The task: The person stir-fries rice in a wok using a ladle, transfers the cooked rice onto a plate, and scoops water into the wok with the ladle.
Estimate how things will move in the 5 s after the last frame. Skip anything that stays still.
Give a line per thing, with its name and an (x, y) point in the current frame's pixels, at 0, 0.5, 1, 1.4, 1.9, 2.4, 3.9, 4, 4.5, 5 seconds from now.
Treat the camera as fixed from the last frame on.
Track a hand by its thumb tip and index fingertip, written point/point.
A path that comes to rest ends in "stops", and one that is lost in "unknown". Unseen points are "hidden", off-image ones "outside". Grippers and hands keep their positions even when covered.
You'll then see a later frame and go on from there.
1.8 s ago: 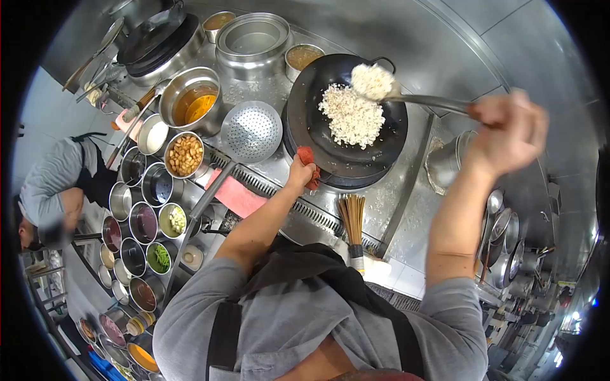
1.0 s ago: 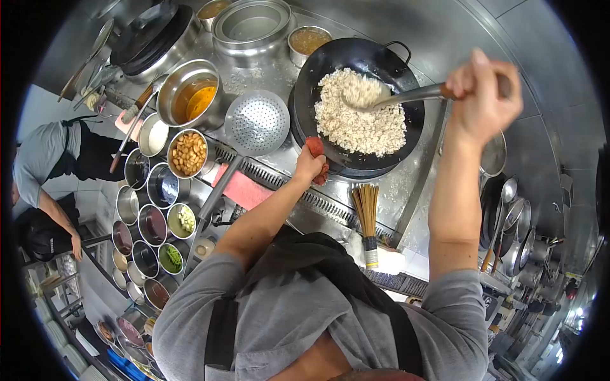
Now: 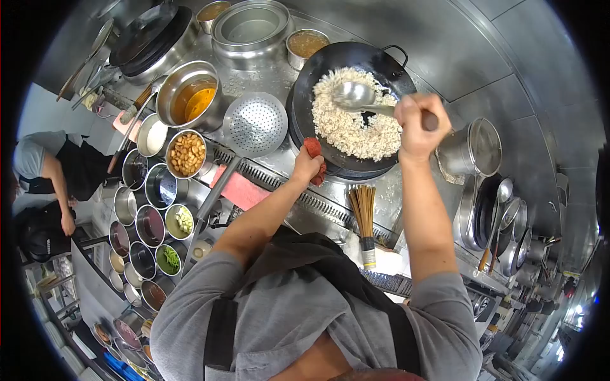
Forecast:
black wok: (355, 106) (355, 107) (358, 108) (359, 107) (357, 109) (361, 111) (362, 172) (360, 189) (365, 189) (367, 180)
long steel ladle with wooden handle: (383, 109) (402, 104) (432, 107) (424, 107) (409, 124) (377, 167) (417, 230) (413, 248) (413, 218) (412, 225)
red cloth: (315, 158) (315, 158) (315, 158) (315, 159) (315, 159) (314, 159) (321, 223) (313, 241) (316, 242) (316, 229)
left hand: (317, 156)/(312, 147) (317, 155)/(311, 147) (320, 153)/(314, 146) (319, 154)/(313, 147) (318, 153)/(310, 147) (318, 153)/(314, 148) (330, 212)/(327, 207) (325, 223)/(322, 218) (322, 234)/(319, 229) (321, 223)/(319, 216)
right hand: (405, 97)/(407, 107) (425, 88)/(427, 101) (481, 77)/(482, 90) (461, 82)/(462, 98) (468, 108)/(468, 125) (382, 222)/(380, 204) (437, 288)/(443, 270) (443, 296)/(448, 278) (431, 272)/(437, 254) (430, 279)/(437, 261)

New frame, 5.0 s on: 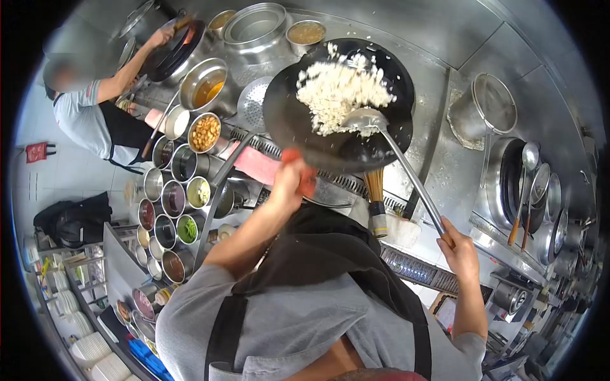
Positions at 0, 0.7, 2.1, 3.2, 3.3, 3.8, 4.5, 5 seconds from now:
black wok: (337, 114) (350, 81) (321, 112) (321, 112) (321, 112) (321, 112) hidden hidden
long steel ladle with wooden handle: (408, 170) (431, 136) (374, 188) hidden hidden hidden hidden hidden
red cloth: (301, 172) (309, 125) (262, 277) (221, 322) (225, 321) (232, 324) (232, 331) (232, 329)
left hand: (306, 166)/(304, 159) (317, 120)/(316, 117) (249, 264)/(266, 271) (201, 319)/(217, 318) (205, 320)/(220, 319) (212, 328)/(226, 328) (219, 330)/(228, 327) (219, 328)/(228, 325)
right hand: (440, 237)/(444, 213) (459, 193)/(459, 172) (339, 211)/(335, 201) (210, 313)/(198, 308) (217, 312)/(204, 308) (220, 307)/(215, 305) (262, 217)/(260, 213) (272, 220)/(270, 218)

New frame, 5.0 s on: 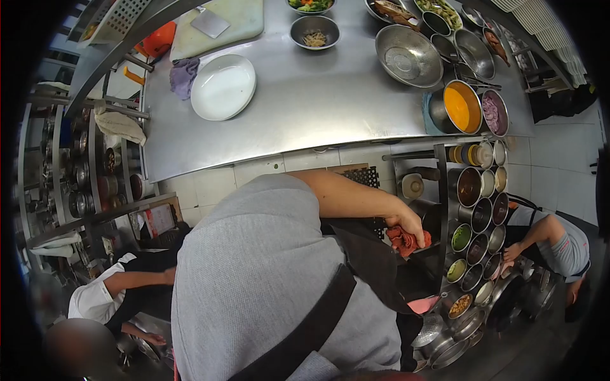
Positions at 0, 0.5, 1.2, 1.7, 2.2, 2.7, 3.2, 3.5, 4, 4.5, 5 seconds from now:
red cloth: (406, 240) (348, 230) (232, 188) (213, 213) (214, 198) (215, 212) (220, 194) (218, 197) (223, 194) (269, 188) (339, 189)
left hand: (423, 246)/(412, 247) (364, 230)/(355, 234) (234, 186)/(234, 179) (217, 213)/(215, 216) (217, 200)/(218, 201) (220, 212)/(221, 211) (226, 201)/(224, 201) (221, 198)/(221, 200) (228, 196)/(228, 197) (270, 192)/(270, 194) (337, 192)/(337, 192)
right hand: (393, 290)/(394, 287) (374, 266)/(371, 272) (254, 129)/(245, 105) (247, 114)/(243, 87) (242, 91)/(243, 89) (200, 150)/(196, 154) (223, 116)/(219, 116) (105, 224)/(108, 209) (338, 204)/(347, 201) (368, 284)/(367, 284) (370, 300)/(370, 300)

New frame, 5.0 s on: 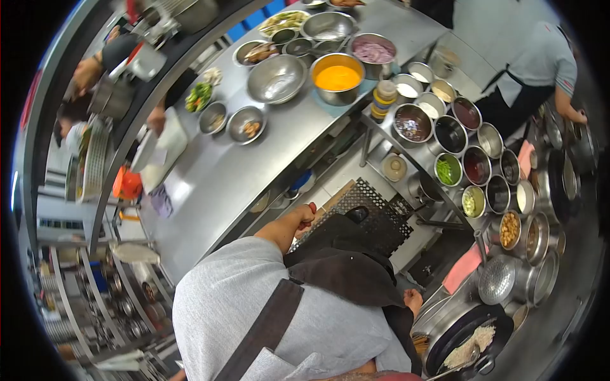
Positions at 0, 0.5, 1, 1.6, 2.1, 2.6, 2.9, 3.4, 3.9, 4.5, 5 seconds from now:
long steel ladle with wooden handle: (446, 373) (446, 373) (446, 377) outside outside (477, 367) (437, 378) outside outside outside outside
red cloth: (310, 213) (364, 173) (382, 203) (465, 317) (458, 304) (467, 294) (467, 318) (464, 331) (462, 337) (470, 337) (471, 329)
left hand: (310, 217)/(311, 217) (361, 178)/(358, 180) (388, 209)/(386, 209) (462, 326)/(462, 323) (462, 311)/(460, 309) (470, 301)/(468, 300) (476, 321)/(467, 323) (475, 336)/(469, 336) (463, 342)/(467, 342) (470, 341)/(471, 340) (471, 333)/(474, 332)
right hand: (408, 290)/(408, 290) (444, 330)/(447, 332) outside outside outside (448, 369)/(457, 372) outside outside outside outside outside

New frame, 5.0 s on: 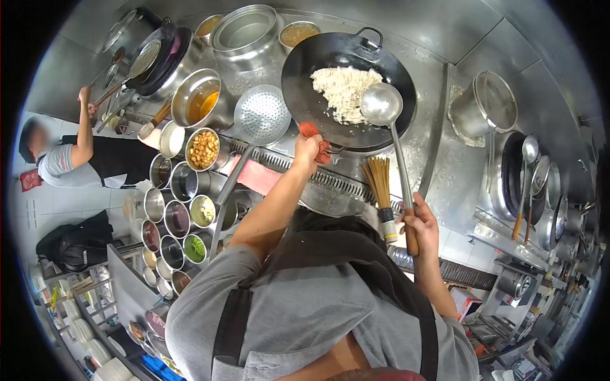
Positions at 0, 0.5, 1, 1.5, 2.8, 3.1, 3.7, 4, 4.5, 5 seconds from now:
long steel ladle with wooden handle: (398, 157) (391, 61) (367, 39) (373, 29) (380, 42) (375, 42) (352, 44) (356, 71) (380, 60) (373, 44)
right hand: (408, 216)/(413, 193) (412, 24)/(422, 32) outside/(396, 5) outside (414, 14)/(421, 25) outside (347, 20)/(358, 25) (368, 49)/(378, 55) (383, 31)/(393, 38) (406, 2)/(419, 12)

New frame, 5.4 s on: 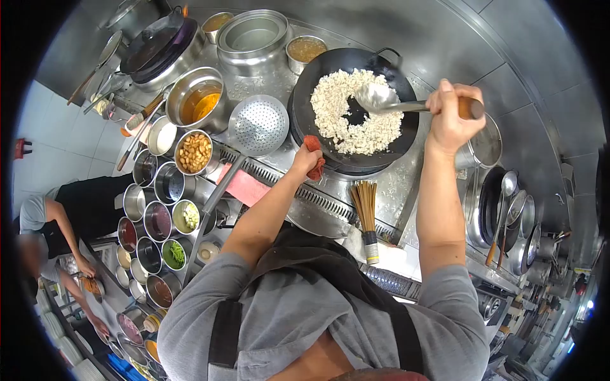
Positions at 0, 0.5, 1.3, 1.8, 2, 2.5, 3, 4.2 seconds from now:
black wok: (356, 109) (355, 110) (355, 109) (334, 153) (357, 130) (358, 130) (358, 114) (372, 127)
long steel ladle with wooden handle: (413, 106) (368, 153) (348, 150) (404, 237) (383, 191) (390, 192) (383, 159) (382, 202)
red cloth: (315, 156) (316, 156) (319, 155) (302, 210) (321, 172) (321, 174) (312, 157) (318, 180)
left hand: (319, 151)/(317, 147) (318, 150)/(317, 146) (321, 149)/(316, 145) (316, 192)/(314, 184) (325, 171)/(323, 173) (328, 167)/(329, 168) (320, 151)/(321, 151) (323, 175)/(325, 170)
right hand: (433, 81)/(438, 90) (376, 209)/(391, 186) (366, 209)/(372, 188) (432, 301)/(440, 282) (410, 246)/(415, 229) (412, 252)/(416, 234) (381, 218)/(390, 202) (351, 244)/(354, 244)

